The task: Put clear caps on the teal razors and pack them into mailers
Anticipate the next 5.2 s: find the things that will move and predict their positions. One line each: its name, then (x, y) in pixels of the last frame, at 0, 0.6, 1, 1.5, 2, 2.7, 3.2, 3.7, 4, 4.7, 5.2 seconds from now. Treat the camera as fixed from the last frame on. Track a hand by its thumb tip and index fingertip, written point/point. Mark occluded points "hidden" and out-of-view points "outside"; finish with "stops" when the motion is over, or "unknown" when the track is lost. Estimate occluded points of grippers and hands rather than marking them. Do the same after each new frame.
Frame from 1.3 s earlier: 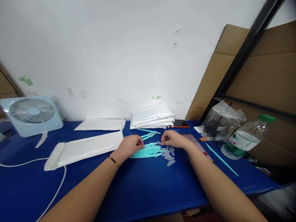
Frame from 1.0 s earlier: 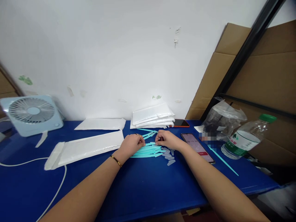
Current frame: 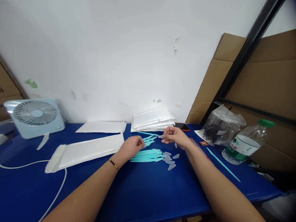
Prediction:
clear razor cap: (161, 137) (157, 140) (156, 141) hidden hidden hidden hidden hidden hidden hidden hidden
teal razor: hidden hidden hidden (144, 147) (146, 140) (145, 138) (145, 138) hidden hidden hidden hidden
clear razor cap: hidden hidden hidden (172, 138) (164, 144) (161, 133) (157, 137) hidden hidden hidden hidden
teal razor: hidden hidden hidden hidden hidden hidden hidden (146, 153) (147, 151) (146, 146) (146, 146)
clear razor cap: hidden hidden hidden hidden hidden hidden hidden (166, 152) (164, 152) (164, 147) (160, 146)
left hand: (145, 145)/(143, 147) (142, 144)/(143, 146) (144, 143)/(145, 145) (144, 147)/(143, 146) (144, 142)/(144, 144) (143, 140)/(144, 140) (143, 139)/(144, 140) (147, 150)/(147, 149) (146, 150)/(145, 152) (146, 148)/(144, 149) (145, 148)/(143, 149)
right hand: (163, 137)/(164, 135) (159, 140)/(159, 139) (158, 141)/(157, 140) (171, 138)/(172, 138) (165, 146)/(163, 144) (165, 135)/(166, 133) (160, 140)/(160, 138) (167, 151)/(165, 148) (170, 154)/(166, 152) (169, 151)/(165, 151) (163, 149)/(160, 149)

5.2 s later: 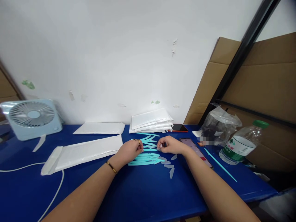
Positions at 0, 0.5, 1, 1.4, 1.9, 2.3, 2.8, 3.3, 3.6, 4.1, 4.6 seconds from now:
clear razor cap: (158, 147) (154, 143) hidden hidden hidden hidden hidden hidden hidden hidden hidden
teal razor: hidden hidden (145, 153) (145, 153) (145, 147) (147, 147) hidden hidden hidden hidden hidden
clear razor cap: hidden hidden (163, 155) (161, 152) (159, 148) (156, 147) hidden hidden hidden hidden hidden
teal razor: hidden hidden hidden hidden hidden hidden (144, 154) (144, 151) (144, 151) (144, 149) (144, 144)
clear razor cap: hidden hidden hidden hidden hidden hidden (166, 162) (165, 162) (163, 158) (159, 145) (161, 140)
left hand: (143, 149)/(142, 151) (143, 145)/(144, 144) (145, 153)/(143, 155) (145, 155)/(142, 154) (144, 150)/(142, 151) (147, 150)/(144, 151) (144, 155)/(143, 155) (143, 151)/(141, 152) (143, 151)/(141, 152) (143, 151)/(141, 152) (143, 146)/(142, 148)
right hand: (162, 150)/(158, 150) (157, 146)/(153, 145) (164, 157)/(163, 154) (167, 155)/(165, 153) (162, 151)/(162, 151) (159, 152)/(158, 151) (165, 151)/(164, 150) (168, 166)/(165, 162) (167, 165)/(162, 163) (164, 146)/(157, 144) (164, 142)/(161, 141)

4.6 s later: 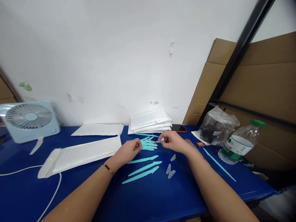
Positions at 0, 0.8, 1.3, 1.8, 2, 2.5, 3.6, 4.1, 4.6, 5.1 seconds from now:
left hand: (142, 147)/(141, 149) (142, 144)/(141, 148) (142, 143)/(142, 146) (142, 143)/(142, 146) (142, 143)/(142, 146) (142, 143)/(142, 147) (142, 143)/(142, 146) (141, 143)/(141, 145) (142, 143)/(142, 146) (144, 158)/(142, 158)
right hand: (163, 143)/(160, 142) (159, 141)/(156, 139) (156, 142)/(154, 142) (156, 140)/(156, 144) (156, 139)/(159, 144) (157, 141)/(160, 146) (156, 141)/(159, 145) (157, 140)/(161, 145) (154, 142)/(156, 146) (176, 159)/(172, 155)

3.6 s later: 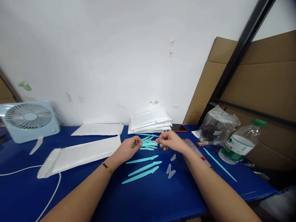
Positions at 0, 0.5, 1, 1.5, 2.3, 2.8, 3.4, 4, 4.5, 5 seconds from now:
teal razor: (142, 160) (142, 160) (142, 160) (145, 157) (141, 144) (144, 145) hidden hidden hidden hidden
clear razor cap: (173, 158) (173, 158) (173, 158) (172, 158) (157, 139) (155, 146) hidden hidden hidden hidden
teal razor: (145, 168) (145, 168) (145, 168) (145, 168) (145, 168) (145, 168) (143, 155) (144, 149) (143, 146) (143, 146)
clear razor cap: (169, 169) (169, 169) (169, 169) (169, 169) (169, 169) (169, 169) (162, 160) (159, 150) (160, 147) (159, 146)
left hand: (142, 143)/(142, 146) (141, 142)/(141, 145) (142, 143)/(142, 145) (144, 158)/(143, 158) (140, 142)/(139, 147) (142, 144)/(142, 149) (141, 156)/(142, 156) (143, 151)/(142, 152) (142, 149)/(141, 150) (142, 148)/(141, 150)
right hand: (156, 141)/(160, 145) (157, 140)/(161, 145) (154, 142)/(156, 146) (176, 159)/(173, 155) (161, 144)/(161, 142) (156, 147)/(155, 147) (165, 162)/(164, 159) (164, 152)/(163, 152) (164, 147)/(164, 147) (163, 146)/(163, 147)

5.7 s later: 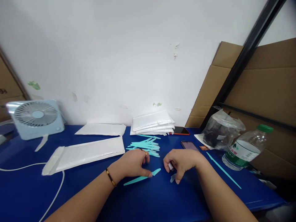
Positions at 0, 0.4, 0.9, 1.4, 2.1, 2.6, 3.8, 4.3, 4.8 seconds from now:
teal razor: (142, 178) (151, 162) (149, 153) (147, 150) (147, 149) (148, 150) (148, 152) stops
clear razor cap: (173, 178) (162, 164) (161, 150) (160, 147) (159, 145) (160, 145) (156, 150) (154, 151) (154, 152)
left hand: (151, 172)/(148, 163) (148, 162)/(149, 164) (149, 153)/(149, 155) (147, 150)/(147, 152) (148, 149)/(146, 155) (147, 150)/(146, 156) (147, 152)/(148, 156) stops
right hand: (180, 184)/(170, 172) (168, 167)/(166, 165) (162, 152)/(158, 153) (161, 148)/(160, 148) (161, 145)/(160, 145) (159, 145)/(159, 145) (157, 150)/(156, 150) (155, 152)/(154, 152) (153, 154)/(153, 153)

